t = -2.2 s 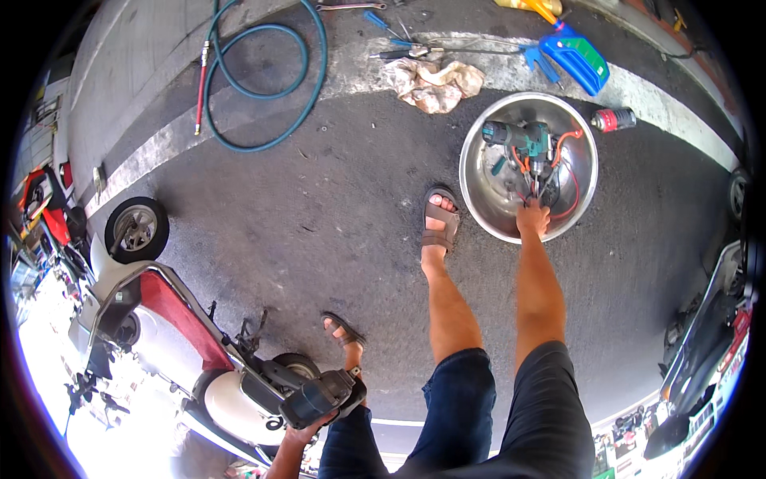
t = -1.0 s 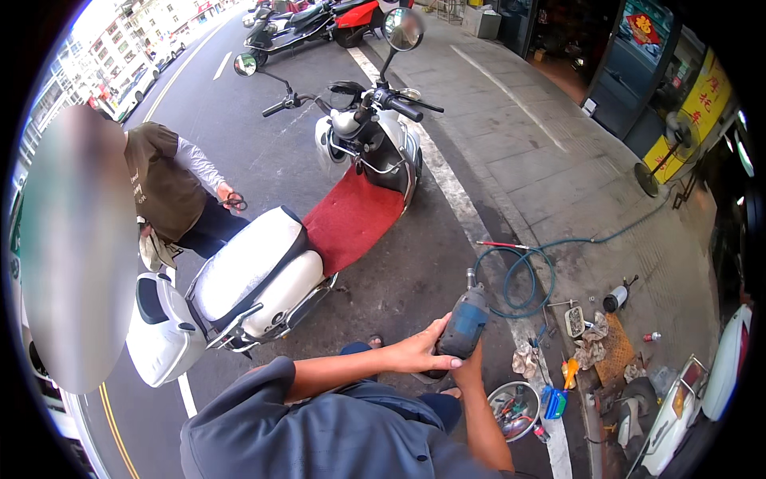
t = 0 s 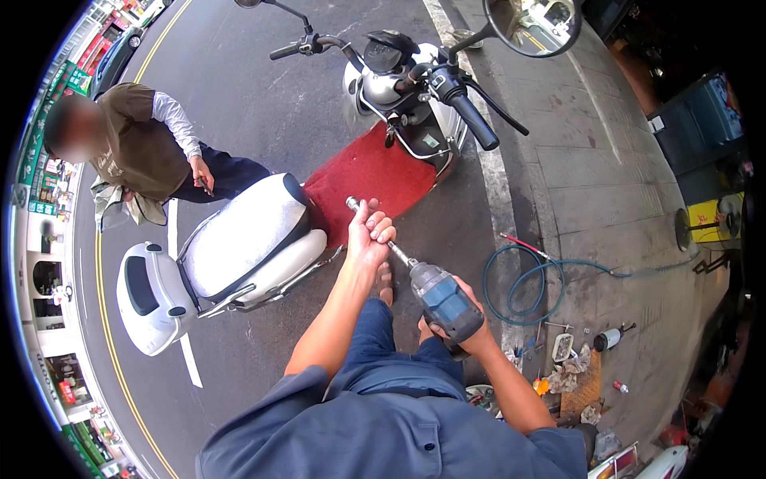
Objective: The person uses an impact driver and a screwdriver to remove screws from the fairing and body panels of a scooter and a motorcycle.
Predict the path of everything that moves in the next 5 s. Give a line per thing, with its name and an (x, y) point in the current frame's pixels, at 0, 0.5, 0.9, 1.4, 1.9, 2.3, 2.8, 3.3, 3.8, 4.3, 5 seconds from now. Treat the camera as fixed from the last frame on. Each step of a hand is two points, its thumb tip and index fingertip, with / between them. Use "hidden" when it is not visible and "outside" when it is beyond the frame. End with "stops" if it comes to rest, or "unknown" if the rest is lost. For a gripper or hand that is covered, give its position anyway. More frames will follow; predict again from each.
blue-black impact driver: (446, 303) (460, 267) (463, 262) (475, 267) (484, 276) (489, 270) (473, 244) (479, 244) (460, 247) (463, 244) (472, 244)
metal socket extension bar: (379, 232) (410, 193) (391, 214) (394, 215) (411, 227) (426, 209) (451, 186) stops
left hand: (362, 201)/(375, 203) (417, 172)/(419, 182) (417, 230)/(417, 222) (425, 245)/(430, 234) (443, 251)/(450, 242) (451, 245)/(460, 237) (451, 220)/(460, 219) (455, 219)/(463, 215) (421, 145)/(422, 149) stops
right hand: (428, 324)/(449, 273) (437, 276)/(443, 261) (443, 274)/(446, 266) (457, 285)/(458, 271) (474, 289)/(480, 271) (478, 283)/(476, 269) (461, 244)/(461, 237) (470, 244)/(463, 240) (455, 245)/(445, 240) (458, 244)/(448, 240) (463, 243)/(454, 239)

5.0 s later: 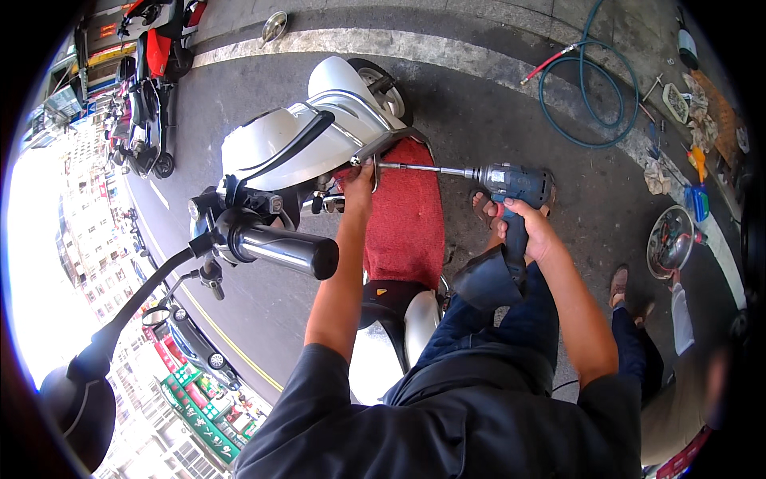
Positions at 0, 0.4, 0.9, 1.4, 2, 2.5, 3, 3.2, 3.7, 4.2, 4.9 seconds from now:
blue-black impact driver: (517, 187) (516, 191) (516, 188) (515, 194) (518, 193) (544, 217) (554, 206) (562, 206) (556, 187) (544, 203) (507, 173)
metal socket extension bar: (425, 169) (425, 170) (427, 170) (428, 171) (431, 171) (462, 206) (481, 201) (488, 197) (455, 211) (473, 266) (442, 214)
short metal bolt: hidden hidden hidden hidden (394, 173) (417, 218) (397, 204) stops
small metal nut: hidden hidden hidden hidden hidden (419, 220) (410, 205) stops
left hand: (368, 159)/(372, 157) (363, 160)/(368, 158) (374, 192)/(383, 185) (374, 173)/(380, 167) (374, 165)/(380, 157) (402, 210)/(407, 204) (378, 223)/(378, 223) (439, 241)/(437, 232) (519, 320)/(518, 311) (540, 312)/(547, 311) (396, 260)/(389, 255)
right hand: (508, 201)/(498, 203) (509, 203)/(498, 209) (510, 202)/(499, 203) (510, 206)/(498, 207) (513, 207)/(501, 205) (539, 232)/(529, 233) (549, 222)/(540, 221) (558, 224)/(548, 223) (559, 219)/(544, 218) (560, 230)/(543, 219) (515, 189)/(490, 191)

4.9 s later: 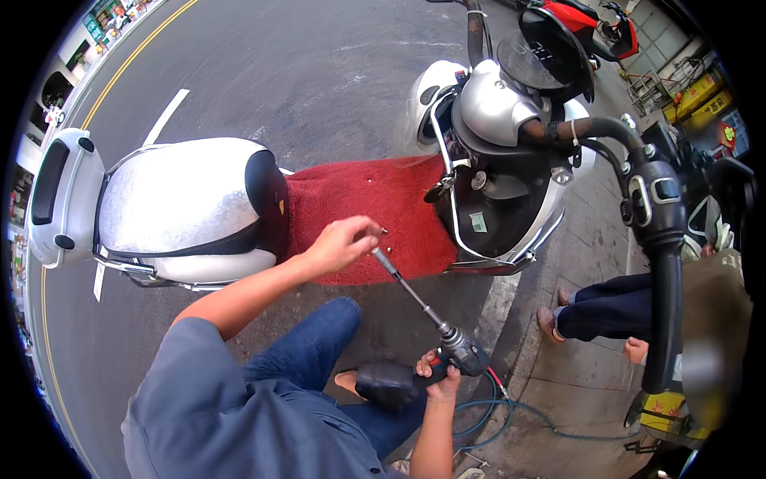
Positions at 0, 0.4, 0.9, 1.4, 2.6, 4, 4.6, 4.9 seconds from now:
blue-black impact driver: (462, 356) (454, 339) (455, 361) (445, 369) (488, 375) (323, 216) (337, 189) (337, 185)
metal socket extension bar: (409, 290) (429, 274) (447, 290) (450, 293) (524, 288) (418, 207) (386, 188) (390, 188)
bunch of keys with black fob: (439, 188) (473, 154) (507, 175) (504, 176) (452, 174) stops
left hand: (376, 242)/(378, 233) (478, 170)/(480, 150) (499, 181)/(499, 164) (502, 190)/(510, 167) (412, 319)/(435, 302) (309, 241)/(347, 222) (338, 192)/(352, 198) (328, 188)/(339, 191)
right hand: (450, 365)/(437, 339) (438, 352)/(437, 323) (429, 364)/(429, 343) (418, 367)/(420, 348) (451, 372)/(478, 342) (358, 278)/(369, 247) (542, 229)/(559, 228) (535, 227)/(552, 222)

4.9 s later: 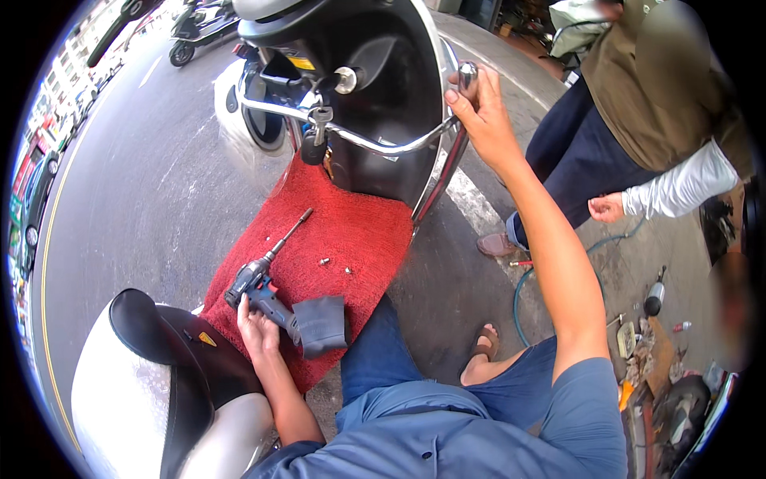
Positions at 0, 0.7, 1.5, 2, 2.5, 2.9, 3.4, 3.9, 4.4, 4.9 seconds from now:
teal cordless drill: hidden hidden hidden (588, 468) (588, 468) hidden hidden hidden hidden (687, 333)
left hand: (243, 294)/(256, 286) (423, 152)/(412, 120) (428, 156)/(433, 127) (403, 140)/(409, 109) (400, 136)/(404, 106) (392, 126)/(391, 98) (370, 125)/(371, 105) (387, 127)/(361, 128) (433, 148)/(408, 130) (451, 167)/(432, 130)
right hand: (449, 94)/(456, 78) (464, 94)/(457, 82) (580, 332)/(583, 322) (536, 410)/(538, 425) (511, 442)/(515, 452) (518, 454)/(514, 457) (585, 421)/(581, 424) (595, 386)/(592, 390) (637, 418)/(632, 417) (696, 346)/(691, 330)

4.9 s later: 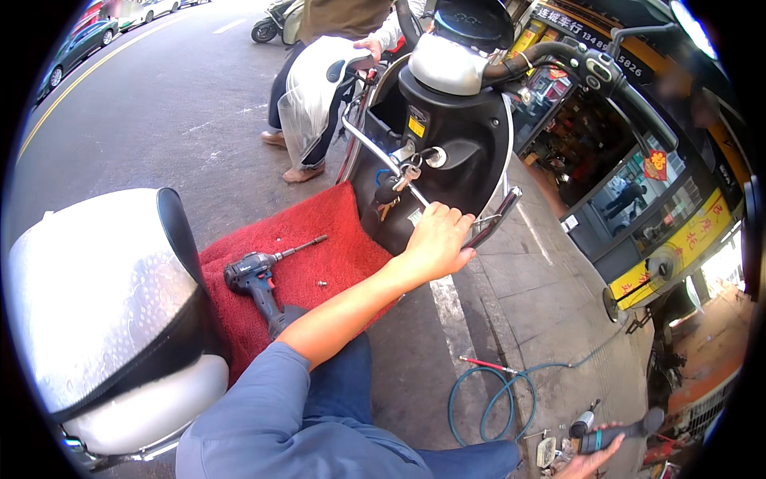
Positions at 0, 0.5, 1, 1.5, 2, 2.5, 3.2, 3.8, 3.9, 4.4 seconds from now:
teal cordless drill: (613, 436) (596, 385) (456, 379) (457, 364) (534, 319) (391, 205) (398, 184) (432, 157) (458, 155) (521, 164)
bunch of keys with black fob: (396, 182) (415, 157) (410, 179) (320, 251) (347, 289) stops
left hand: (468, 249)/(467, 218) (425, 156)/(413, 152) (421, 145)/(424, 148) (339, 234)/(342, 236) (366, 248)/(386, 202) (398, 260)/(409, 216) (405, 218)/(398, 192) (404, 197)/(404, 170) (399, 181)/(403, 153) (391, 162)/(393, 136)
right hand: (623, 437)/(618, 426) (544, 392)/(566, 365) (441, 399)/(467, 364) (442, 396)/(476, 363) (485, 365)/(511, 324) (363, 295)/(395, 248) (474, 128)/(463, 132) (479, 120)/(463, 123) (484, 121)/(468, 123) (476, 132)/(464, 127)

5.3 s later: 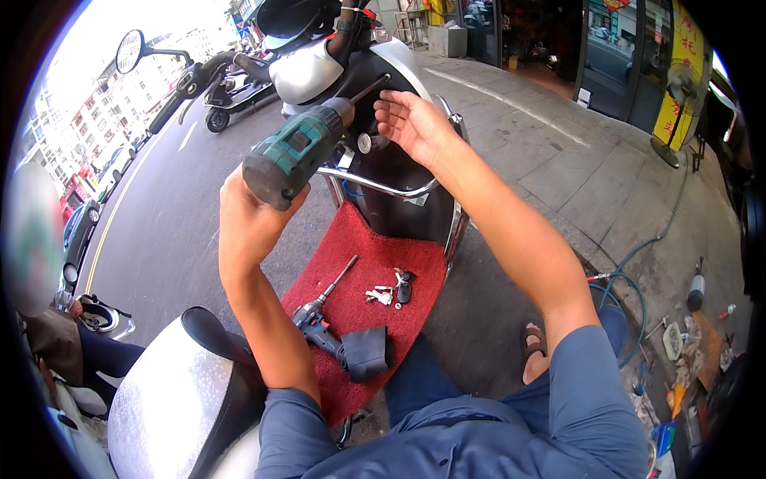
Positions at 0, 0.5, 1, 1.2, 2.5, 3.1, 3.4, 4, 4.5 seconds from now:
teal cordless drill: (294, 156) (279, 180) (351, 287) (348, 298) (427, 272) (436, 269) (429, 264) (431, 276) (384, 345)
left hand: (303, 188)/(287, 172) (305, 216)/(290, 183) (376, 317)/(369, 277) (372, 326)/(366, 297) (451, 278)/(450, 265) (456, 284)/(443, 267) (443, 280)/(423, 256) (448, 293)/(434, 275) (410, 354)/(396, 336)
right hand: (393, 94)/(382, 96) (394, 89)/(382, 94) (499, 153)/(487, 166) (461, 245)/(458, 256) (453, 191)/(446, 197) (456, 189)/(448, 195) (455, 193)/(444, 197) (460, 187)/(445, 191) (400, 250)/(397, 256)

